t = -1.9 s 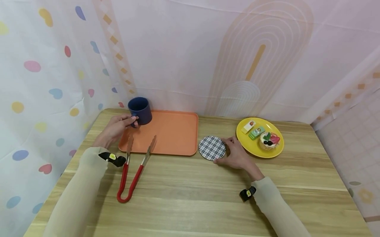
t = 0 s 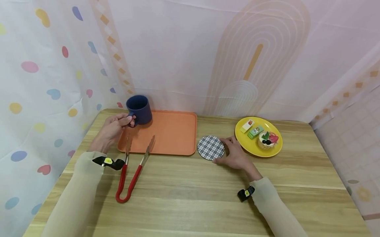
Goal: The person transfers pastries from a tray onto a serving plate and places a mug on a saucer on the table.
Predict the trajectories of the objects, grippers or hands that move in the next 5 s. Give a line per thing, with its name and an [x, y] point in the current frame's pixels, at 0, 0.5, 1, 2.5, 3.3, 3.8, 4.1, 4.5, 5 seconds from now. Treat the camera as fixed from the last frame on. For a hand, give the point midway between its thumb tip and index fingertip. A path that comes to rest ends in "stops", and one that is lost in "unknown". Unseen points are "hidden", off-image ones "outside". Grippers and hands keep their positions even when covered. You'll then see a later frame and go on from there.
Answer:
dark blue mug: [139, 110] [143, 110] [152, 110] [173, 117] [186, 122] [195, 125] [199, 128] [204, 131] [210, 136]
left hand: [127, 117] [130, 117] [138, 119] [158, 127] [170, 132] [178, 135] [183, 137] [187, 140] [193, 144]

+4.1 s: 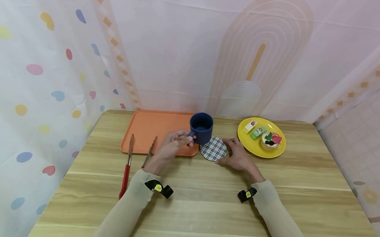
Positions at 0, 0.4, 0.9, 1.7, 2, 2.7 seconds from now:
dark blue mug: [201, 128] [207, 132] [213, 137] [216, 140] stops
left hand: [185, 137] [190, 141] [196, 145] [200, 148] [199, 147] [191, 138]

